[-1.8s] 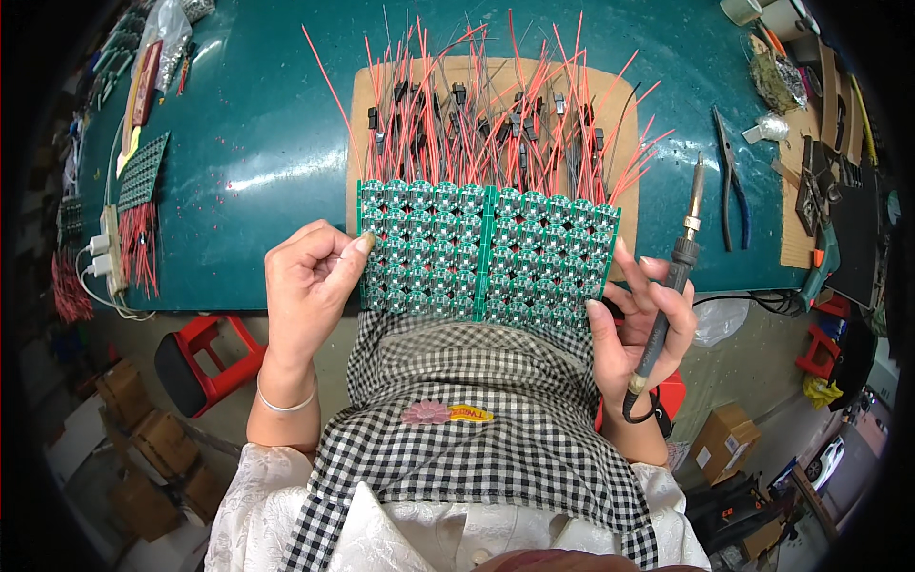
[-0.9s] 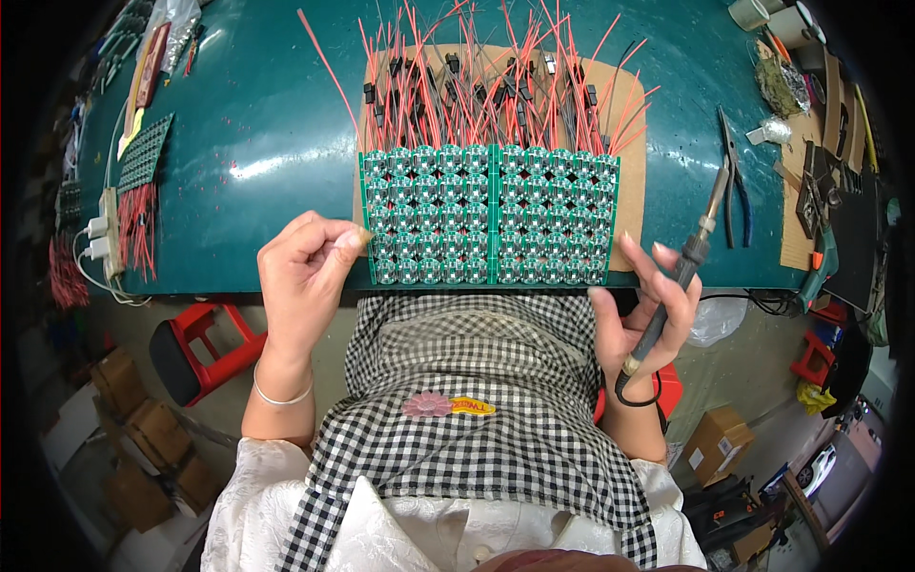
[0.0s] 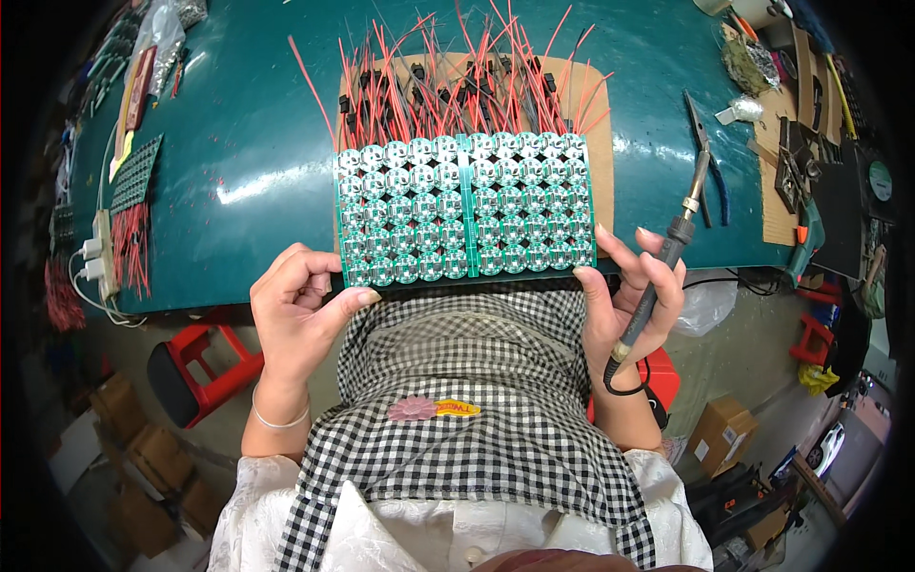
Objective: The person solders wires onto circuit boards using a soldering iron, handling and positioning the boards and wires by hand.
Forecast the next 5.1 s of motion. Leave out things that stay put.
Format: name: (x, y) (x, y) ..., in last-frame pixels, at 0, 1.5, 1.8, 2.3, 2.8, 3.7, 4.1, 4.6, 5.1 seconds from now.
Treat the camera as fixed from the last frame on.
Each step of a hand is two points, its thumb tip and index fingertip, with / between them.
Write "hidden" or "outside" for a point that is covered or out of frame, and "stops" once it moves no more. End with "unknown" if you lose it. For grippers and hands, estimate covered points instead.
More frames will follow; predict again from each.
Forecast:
green circuit board panel with red and black wires: (467, 203) (459, 215) (459, 215) (469, 212) (475, 209) (487, 207) (489, 194) (493, 181) (495, 171)
soldering iron: (672, 250) (669, 256) (669, 257) (665, 263) (663, 261) (660, 258) (697, 246) (716, 237) (727, 226)
left hand: (380, 292)/(343, 268) (375, 291)/(340, 279) (377, 288)/(342, 274) (380, 286)/(345, 275) (383, 285)/(346, 274) (393, 298)/(362, 278) (394, 294)/(362, 283) (392, 282)/(364, 272) (373, 258)/(376, 270)
right hand: (579, 267)/(644, 249) (586, 277)/(644, 260) (590, 276)/(643, 260) (567, 293)/(634, 276) unknown

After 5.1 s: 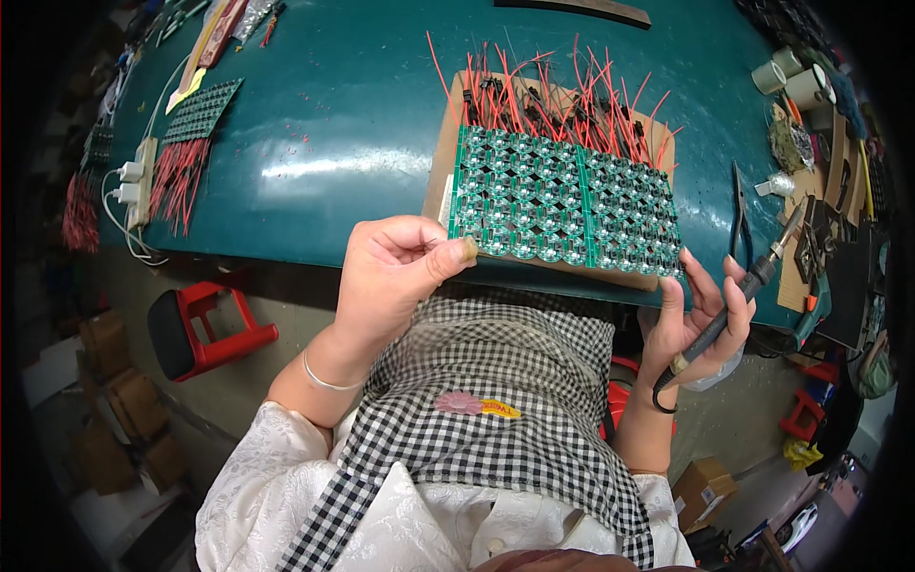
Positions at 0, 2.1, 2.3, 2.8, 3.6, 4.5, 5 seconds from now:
green circuit board panel with red and black wires: (572, 197) (600, 174) stops
soldering iron: (755, 279) (718, 308) (696, 319) (688, 324) (681, 312) stops
right hand: (668, 278)/(732, 275) (725, 345)/(724, 296) (685, 327)/(707, 314) (681, 329)/(706, 326) (671, 318)/(702, 313) (675, 324)/(704, 316) (680, 328)/(706, 323)

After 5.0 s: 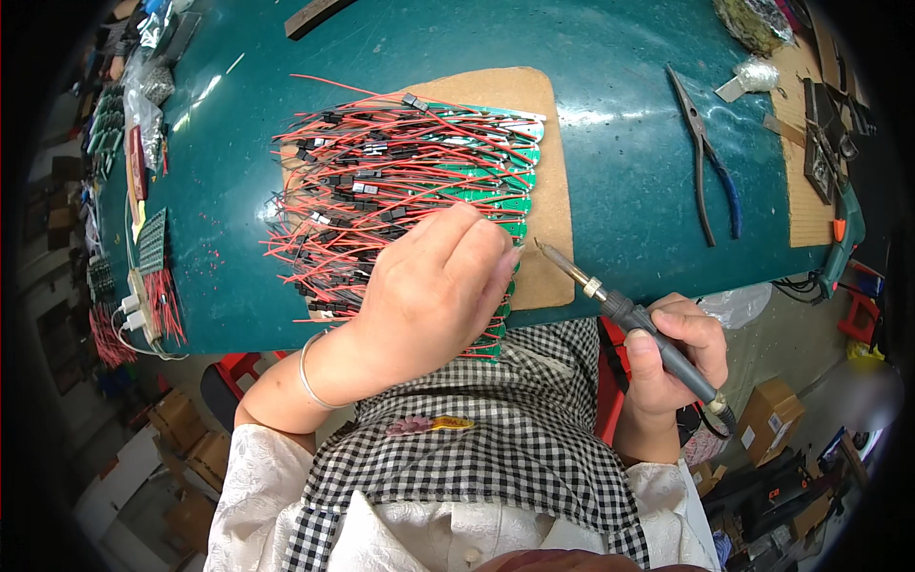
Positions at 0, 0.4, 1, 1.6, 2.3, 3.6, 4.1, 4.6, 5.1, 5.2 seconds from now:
soldering iron: (629, 315) (625, 315) (621, 312) (614, 310) (621, 313) (645, 305) (639, 274) (626, 265) stops
right hand: (624, 329)/(660, 318) (619, 328)/(656, 316) (615, 327)/(653, 315) (606, 324)/(647, 309) (611, 329)/(651, 315) (645, 315)/(675, 305) (634, 283)/(669, 277) (618, 279)/(656, 267) stops

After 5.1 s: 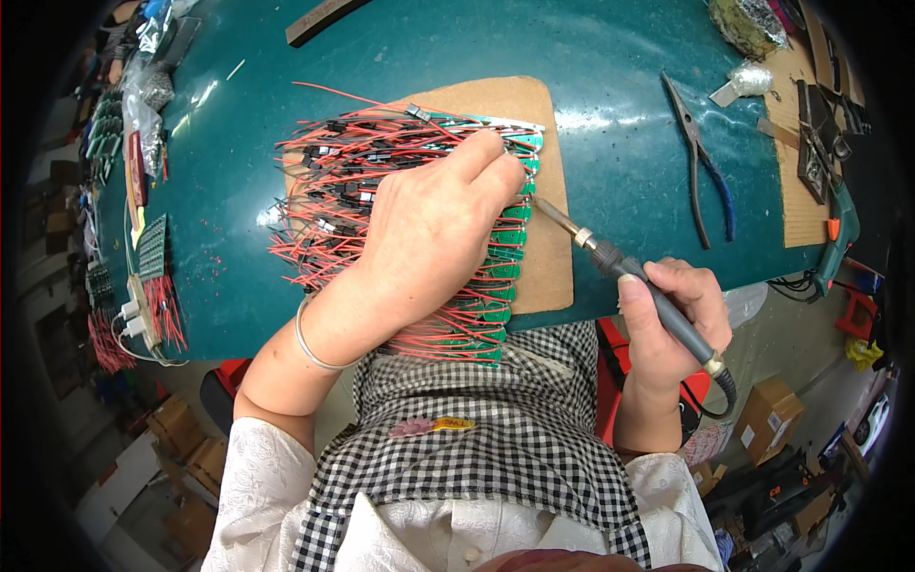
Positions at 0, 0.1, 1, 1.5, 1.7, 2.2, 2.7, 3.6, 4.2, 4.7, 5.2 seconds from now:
green circuit board panel with red and black wires: (486, 272) (486, 272) (486, 272) (437, 219) (428, 220) (436, 28) (442, 209) (462, 213) stops
soldering iron: (623, 269) (624, 268) (704, 242) (568, 231) (570, 236) (745, 153) (553, 260) (535, 374) (540, 359) (530, 361) (557, 372)
thin solder wire: hidden hidden hidden hidden hidden hidden hidden (428, 307) (453, 301) (453, 302) (432, 306)
left hand: (499, 191)/(505, 183) (499, 190)/(506, 184) (503, 180)/(504, 178) (316, 234)/(311, 233) (351, 252)/(338, 248) (323, 269)/(307, 267) (360, 305)/(354, 297) (421, 314)/(412, 320) (446, 307)/(439, 306) (447, 305)/(440, 303) (422, 314)/(419, 314)
right hand: (619, 278)/(650, 268) (619, 278)/(650, 269) (679, 284)/(677, 253) (518, 259)/(541, 239) (504, 264)/(535, 240) (556, 200)/(619, 213) (526, 323)/(523, 317) (534, 389)/(540, 369) (542, 371)/(546, 355) (529, 374)/(526, 363) (553, 386)/(561, 367)

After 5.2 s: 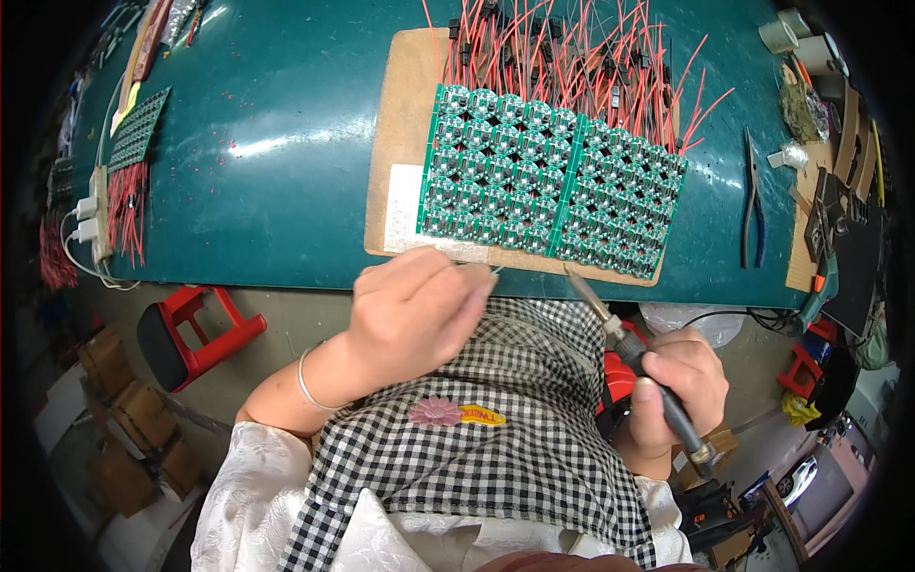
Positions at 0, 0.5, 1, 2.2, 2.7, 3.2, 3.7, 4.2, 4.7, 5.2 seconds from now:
soldering iron: (638, 360) (675, 355) (763, 320) (819, 333) (774, 307) (722, 283) (835, 279) (840, 252) (840, 238) (821, 162)
thin solder wire: (496, 270) (394, 245) (404, 248) (405, 240) (393, 179) (420, 176) (409, 188) (411, 188) (413, 174) hidden
left hand: (475, 279)/(482, 276) (398, 226)/(395, 216) (406, 224)/(404, 217) (404, 218)/(405, 206) (397, 171)/(391, 153) (412, 181)/(412, 171) (434, 188)/(422, 157) (438, 193)/(422, 166) (426, 183)/(417, 167) (415, 172)/(404, 164)
right hand: (629, 375)/(646, 355) (674, 379)/(692, 351) (759, 364)/(780, 330) (821, 360)/(825, 352) (788, 345)/(797, 327) (753, 294)/(757, 274) (845, 309)/(839, 299) (850, 295)/(846, 280) (846, 269)/(840, 260) (842, 200)/(834, 196)

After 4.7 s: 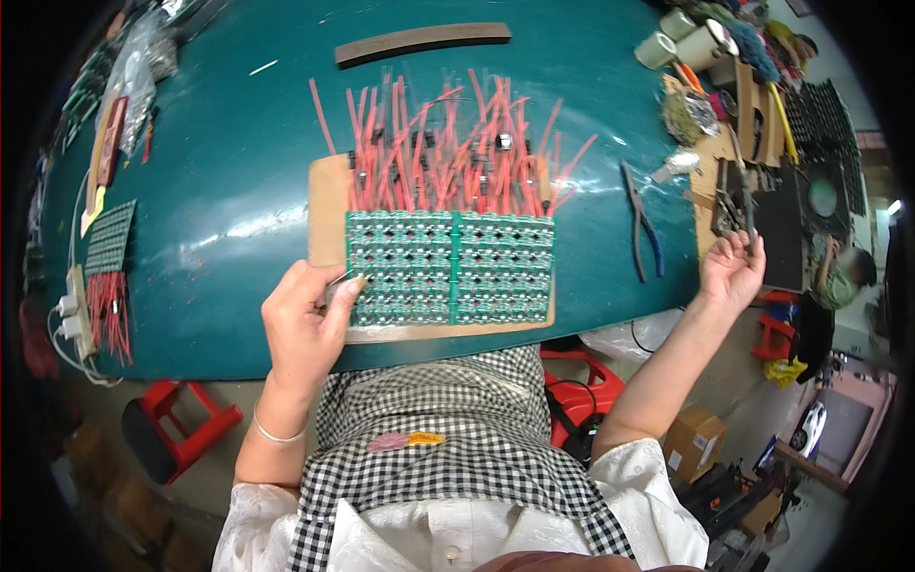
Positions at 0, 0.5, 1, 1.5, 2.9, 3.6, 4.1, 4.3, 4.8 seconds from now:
green circuit board panel with red and black wires: (452, 265) (445, 259) (445, 259) (445, 259) (493, 384) (405, 280) (406, 306) (416, 306) (340, 271)
soldering iron: (748, 207) (714, 145) (692, 106) (682, 106) hidden hidden (746, 152) (746, 152) hidden
thin solder wire: (339, 279) hidden hidden hidden (270, 397) hidden hidden hidden hidden
left hand: (349, 283)/(340, 272) (340, 276)/(331, 271) (358, 268)/(347, 262) (345, 268)/(334, 270) (226, 309)/(246, 306) (350, 351)/(361, 265) (368, 376)/(363, 344) (374, 382)/(375, 364) (311, 424)/(323, 405)
right hand: (756, 234)/(748, 228) (739, 173)/(729, 174) (719, 120)/(705, 115) (710, 143)/(691, 131) (680, 322)/(604, 322) (472, 246)/(422, 123) (491, 340)/(514, 260) (496, 333)/(514, 257) (424, 267)/(422, 204)

